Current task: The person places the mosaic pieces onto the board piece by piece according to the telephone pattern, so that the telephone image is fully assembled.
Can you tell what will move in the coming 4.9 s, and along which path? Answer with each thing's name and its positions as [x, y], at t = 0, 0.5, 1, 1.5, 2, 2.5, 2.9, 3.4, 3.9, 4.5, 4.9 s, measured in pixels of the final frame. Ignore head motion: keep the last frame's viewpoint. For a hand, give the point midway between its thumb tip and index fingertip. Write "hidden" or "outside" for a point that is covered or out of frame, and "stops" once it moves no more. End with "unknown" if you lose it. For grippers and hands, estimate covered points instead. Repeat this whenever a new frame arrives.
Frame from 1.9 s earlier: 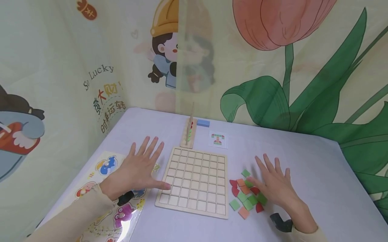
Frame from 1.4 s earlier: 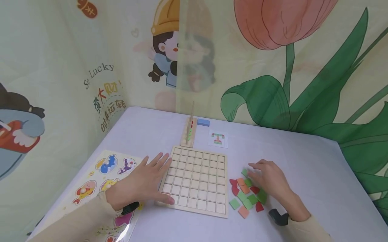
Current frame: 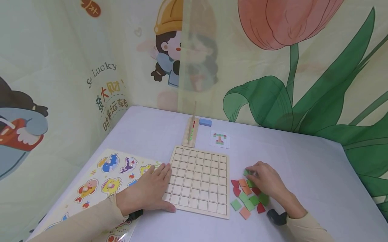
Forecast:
green square tile: [247, 173] [237, 169] [217, 170] stops
right hand: [245, 175] [235, 171] [215, 172] [212, 172] [213, 171] [231, 174] [233, 184] stops

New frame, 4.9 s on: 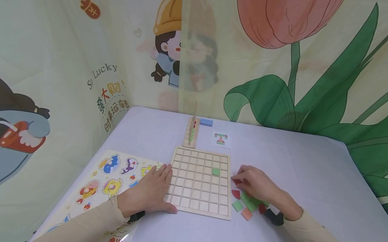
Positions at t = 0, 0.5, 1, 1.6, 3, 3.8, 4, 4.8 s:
red quarter-circle tile: [237, 182] [236, 174] [219, 162] [217, 162] stops
right hand: [233, 183] [231, 176] [215, 166] [212, 165] [226, 165] [247, 184] [250, 185] [254, 185]

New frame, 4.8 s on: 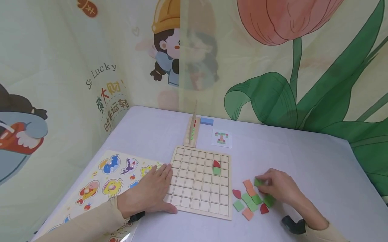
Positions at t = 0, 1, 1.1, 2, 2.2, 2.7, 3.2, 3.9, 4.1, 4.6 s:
green square tile: [258, 182] [238, 172] [231, 170] [209, 162] stops
right hand: [255, 184] [235, 172] [229, 170] [207, 163] [207, 163] [208, 163] [233, 168] [273, 195] stops

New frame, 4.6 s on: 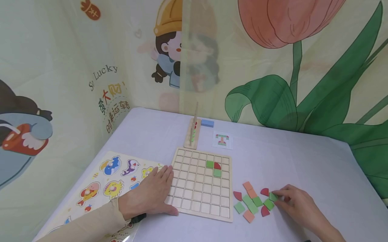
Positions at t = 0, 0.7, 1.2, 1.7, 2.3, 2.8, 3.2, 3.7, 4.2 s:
green square tile: [273, 196] [273, 188] [226, 174] [204, 162] stops
right hand: [273, 200] [272, 192] [227, 175] [203, 164] [201, 164] [201, 164] [209, 162] [238, 182] [250, 203]

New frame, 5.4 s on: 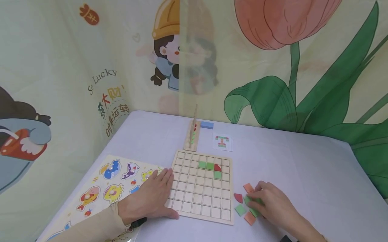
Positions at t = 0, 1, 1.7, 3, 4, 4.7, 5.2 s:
green square tile: [248, 200] [248, 202] [247, 186] [195, 162] stops
right hand: [246, 203] [245, 208] [244, 189] [194, 167] [196, 163] [236, 189] [235, 197]

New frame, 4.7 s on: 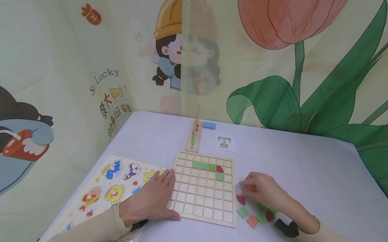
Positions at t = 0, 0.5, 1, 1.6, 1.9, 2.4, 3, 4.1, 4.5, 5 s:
red quarter-circle tile: [241, 200] [241, 196] [242, 196] [241, 192] [228, 179] [197, 162] [189, 163] stops
right hand: [238, 191] [237, 198] [239, 196] [238, 193] [225, 183] [195, 165] [186, 165] [204, 165] [240, 181] [263, 193]

